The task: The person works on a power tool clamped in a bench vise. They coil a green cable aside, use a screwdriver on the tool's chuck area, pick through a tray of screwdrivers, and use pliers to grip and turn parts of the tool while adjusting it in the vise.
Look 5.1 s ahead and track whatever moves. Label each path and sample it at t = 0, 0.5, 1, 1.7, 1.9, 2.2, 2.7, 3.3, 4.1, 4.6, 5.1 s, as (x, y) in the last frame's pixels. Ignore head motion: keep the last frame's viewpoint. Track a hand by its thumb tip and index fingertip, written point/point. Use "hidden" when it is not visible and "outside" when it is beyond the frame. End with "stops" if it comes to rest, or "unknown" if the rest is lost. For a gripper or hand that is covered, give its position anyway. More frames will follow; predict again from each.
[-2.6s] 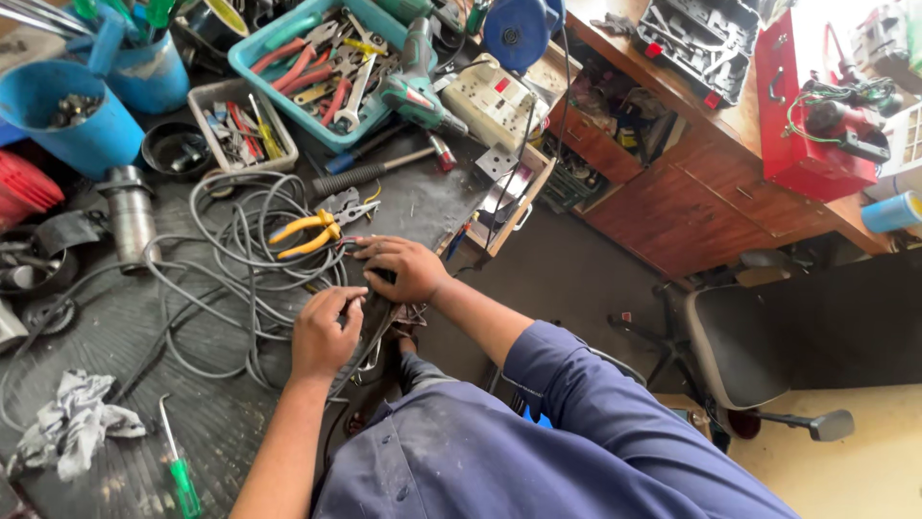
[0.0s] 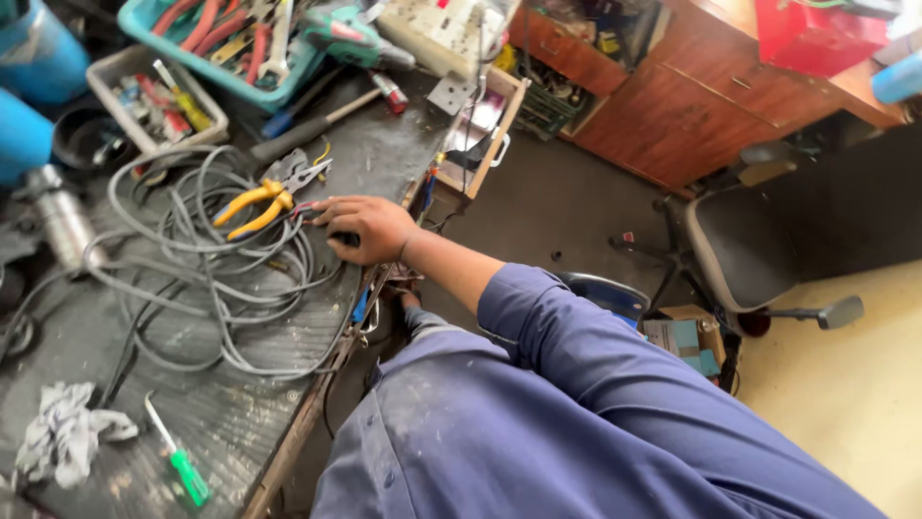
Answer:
left hand: (264, 484)/(244, 498) (325, 284)/(323, 273) (326, 285)/(324, 275) (326, 286)/(325, 277) (327, 287)/(326, 277) (328, 288)/(327, 278) (319, 282)/(315, 274) (296, 272)/(287, 268) outside outside outside
right hand: (332, 243)/(325, 232) (332, 237)/(322, 225) (331, 236)/(326, 229) (331, 238)/(322, 227) (332, 238)/(322, 226) (332, 237)/(322, 226) (330, 234)/(325, 226) (319, 245)/(304, 237) outside outside outside

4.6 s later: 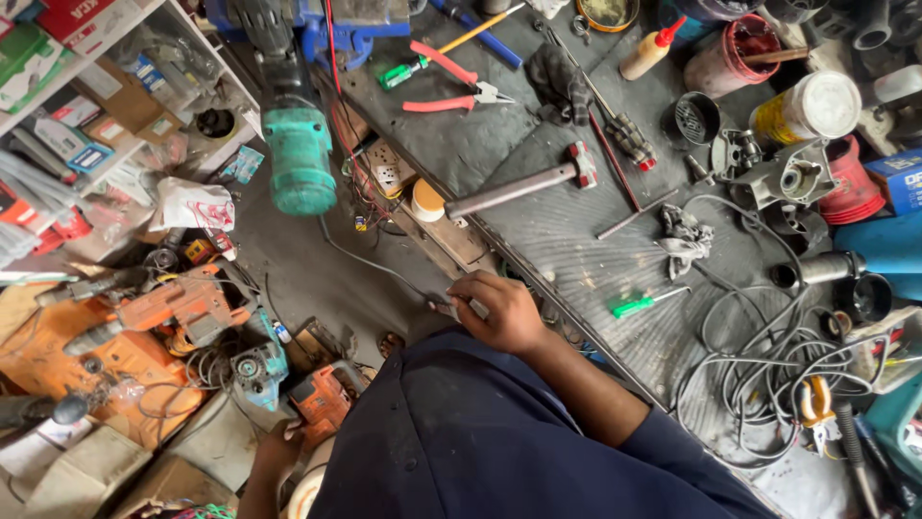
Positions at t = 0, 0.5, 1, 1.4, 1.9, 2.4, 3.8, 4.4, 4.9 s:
green-handled screwdriver with bent tip: (645, 301) (645, 301) (645, 301) (645, 301) (631, 301) hidden outside outside outside
red-handled circlip pliers: (461, 89) (461, 89) (461, 89) (461, 89) (461, 89) (461, 89) (444, 72) outside outside
left hand: (321, 402)/(312, 393) (264, 316)/(253, 309) (230, 225)/(227, 221) (219, 80)/(218, 85) (160, 9)/(160, 11) (194, 63)/(222, 8) outside outside outside
right hand: (455, 300)/(453, 291) (401, 153)/(400, 137) (387, 158)/(394, 142) (554, 268)/(569, 271) (625, 280)/(638, 293) (214, 73)/(221, 50) (424, 90)/(460, 27) outside/(398, 40) outside/(378, 28)

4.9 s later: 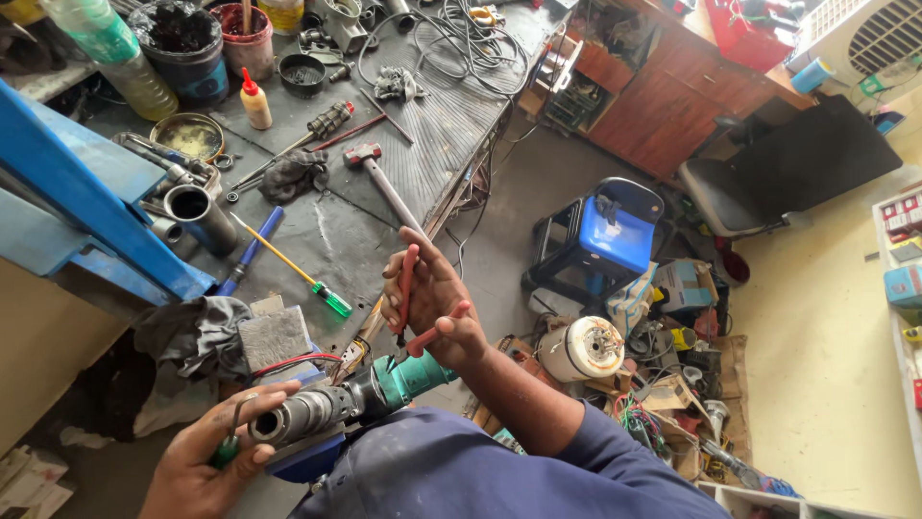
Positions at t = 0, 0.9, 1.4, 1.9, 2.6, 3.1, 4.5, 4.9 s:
green-handled screwdriver with bent tip: (230, 435) (236, 435) (248, 447) (240, 455) (230, 447) (229, 460) (232, 442) (234, 442)
red-handled circlip pliers: (415, 314) (404, 320) (400, 329) (409, 326) (388, 315) (402, 317) (314, 306) (320, 303)
left hand: (275, 448)/(280, 393) (286, 439)/(278, 393) (301, 418)/(265, 391) (287, 431)/(262, 392) (287, 429)/(268, 394) (285, 428)/(271, 391) (278, 442)/(267, 400) (281, 440)/(271, 397)
right hand: (446, 322)/(403, 228) (431, 324)/(379, 240) (426, 333)/(375, 249) (425, 332)/(388, 253) (380, 311)/(374, 274) (463, 320)/(399, 221) (388, 232)/(301, 204) (415, 222)/(315, 207)

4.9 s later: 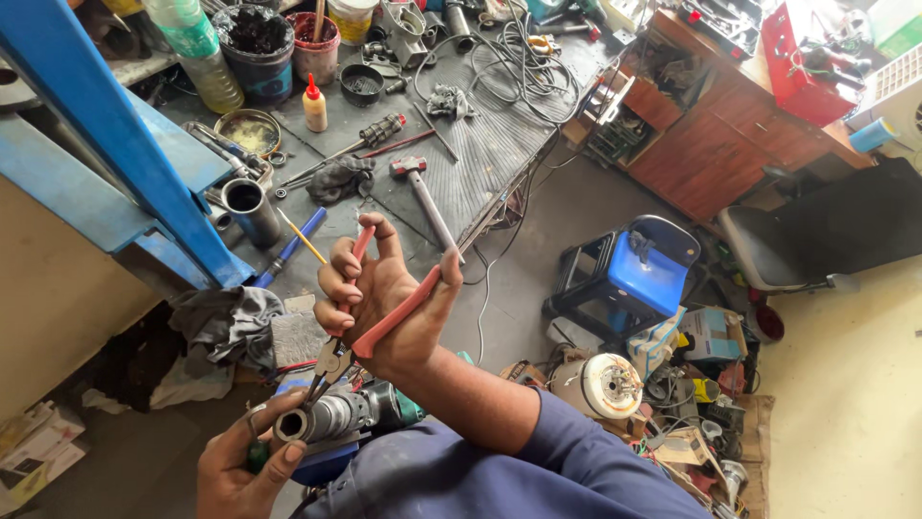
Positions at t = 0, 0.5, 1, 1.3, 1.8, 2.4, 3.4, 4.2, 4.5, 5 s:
green-handled screwdriver with bent tip: (255, 440) (264, 452) (230, 492) (249, 504) (274, 498) (271, 493) (273, 497) (265, 502) (272, 502) (260, 507)
red-handled circlip pliers: (360, 314) (360, 319) (375, 312) (372, 312) (387, 306) (377, 302) (365, 315) (356, 322) (344, 326) (304, 344)
left hand: (299, 444)/(295, 398) (311, 443)/(305, 393) (237, 496)/(244, 470) (250, 509)/(250, 484) (270, 511)/(271, 496) (269, 503)/(279, 489) (273, 506)/(275, 503) (263, 515)/(267, 510) stops
right hand: (464, 247)/(369, 220) (449, 244)/(371, 222) (462, 242)/(380, 235) (464, 242)/(380, 235) (460, 234)/(386, 235) (451, 226)/(377, 233) (441, 234)/(366, 238) (400, 249)/(360, 244) (408, 227)/(330, 237) (397, 257)/(255, 235)

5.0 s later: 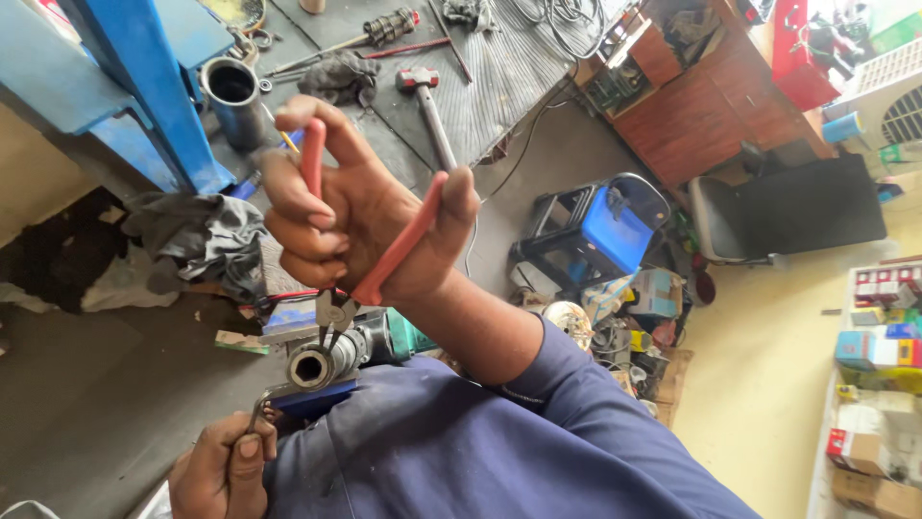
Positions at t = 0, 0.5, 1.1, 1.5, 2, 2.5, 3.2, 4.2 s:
green-handled screwdriver with bent tip: (252, 421) (262, 404) (262, 415) (264, 414) (270, 423) (284, 421) (230, 397) (256, 372)
red-handled circlip pliers: (350, 259) (366, 255) (351, 244) (342, 237) (327, 241) (333, 238) (378, 202) (492, 301)
left hand: (258, 435)/(262, 424) (262, 417)/(263, 401) (262, 429)/(265, 417) (266, 427)/(271, 415) (270, 432)/(269, 432) (284, 430)/(279, 425) (323, 399)/(242, 366) (322, 386)/(309, 323)
right hand: (477, 170)/(290, 116) (484, 183)/(344, 125) (451, 158)/(330, 103) (418, 126)/(331, 122) (396, 121)/(317, 134) (392, 118)/(334, 141) (494, 93)/(356, 96) (571, 281)/(509, 207)

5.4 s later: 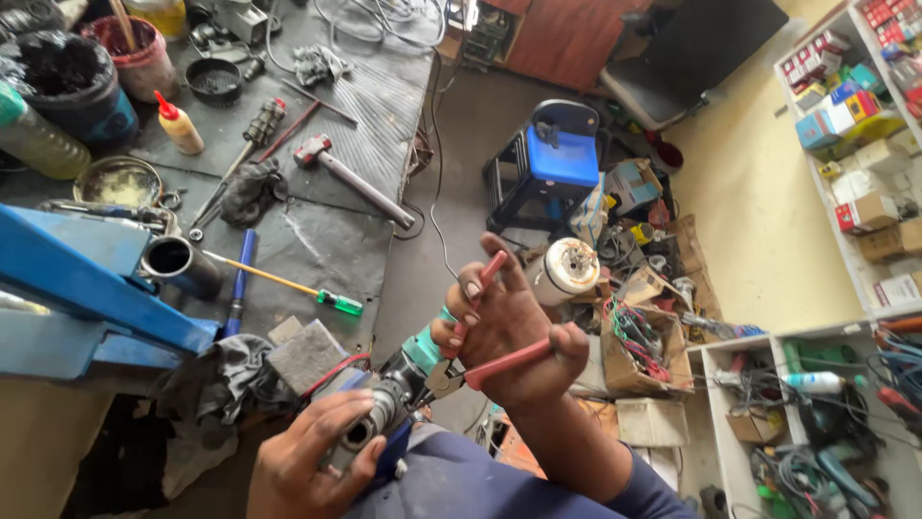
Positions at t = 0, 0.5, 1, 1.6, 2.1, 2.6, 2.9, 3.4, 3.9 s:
green-handled screwdriver with bent tip: (326, 456) (342, 424) (340, 431) (329, 454) (329, 445) (317, 452) (304, 466) (278, 478) (233, 484)
red-handled circlip pliers: (478, 343) (443, 374) (440, 389) (458, 393) (459, 400) (454, 381) (455, 369) (441, 352) (436, 350)
left hand: (376, 442)/(362, 402) (380, 427)/(371, 403) (381, 428)/(371, 401) (379, 449)/(372, 403) (378, 451)/(372, 405) (377, 462)/(346, 385) (362, 464)/(347, 408) (317, 462)/(299, 433) (254, 484)/(246, 438)
right hand: (565, 335)/(489, 244) (536, 390)/(468, 262) (508, 420)/(459, 283) (548, 413)/(518, 295) (542, 416)/(514, 302) (541, 374)/(507, 306) (537, 345)/(500, 301) (515, 315)/(473, 281) (507, 307)/(467, 285)

